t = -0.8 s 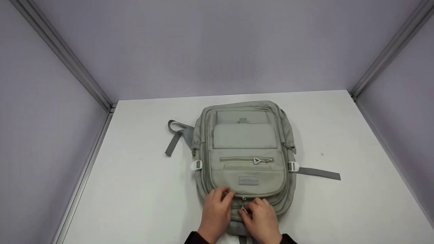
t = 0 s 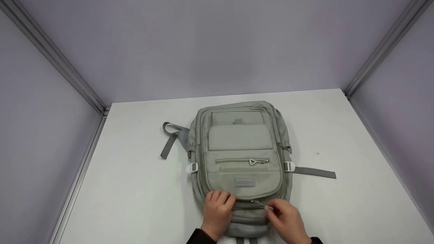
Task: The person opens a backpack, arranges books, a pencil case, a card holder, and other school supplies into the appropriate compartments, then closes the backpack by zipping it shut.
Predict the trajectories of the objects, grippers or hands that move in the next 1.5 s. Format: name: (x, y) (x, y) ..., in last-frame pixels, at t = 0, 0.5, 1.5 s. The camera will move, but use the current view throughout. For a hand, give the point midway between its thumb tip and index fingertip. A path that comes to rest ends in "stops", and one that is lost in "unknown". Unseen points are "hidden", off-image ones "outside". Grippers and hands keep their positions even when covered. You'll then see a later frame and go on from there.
right hand: (266, 206) (288, 196) (290, 153)

